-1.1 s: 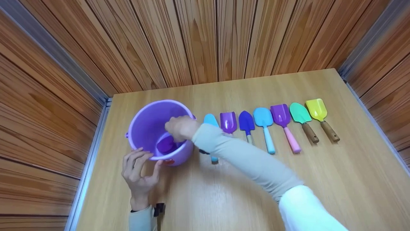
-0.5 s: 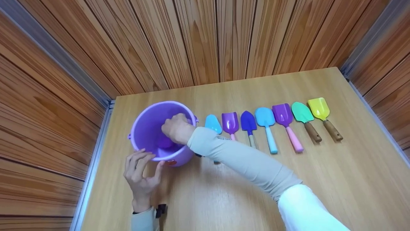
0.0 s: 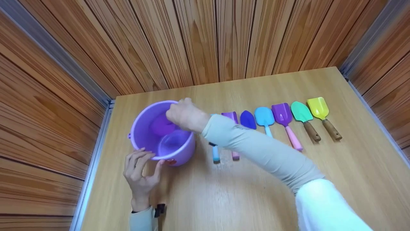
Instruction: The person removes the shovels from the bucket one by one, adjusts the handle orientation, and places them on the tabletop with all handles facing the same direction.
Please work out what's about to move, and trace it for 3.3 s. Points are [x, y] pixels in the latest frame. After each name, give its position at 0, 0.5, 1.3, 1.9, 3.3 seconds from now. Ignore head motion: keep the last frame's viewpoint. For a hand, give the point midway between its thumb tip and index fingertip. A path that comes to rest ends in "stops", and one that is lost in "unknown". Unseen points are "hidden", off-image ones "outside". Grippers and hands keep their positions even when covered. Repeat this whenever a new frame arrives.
purple pointed shovel with pink handle: [165, 124] [183, 111] [239, 91] [271, 88] hidden
right hand: [181, 121] [201, 113] [256, 101] [285, 99] unknown

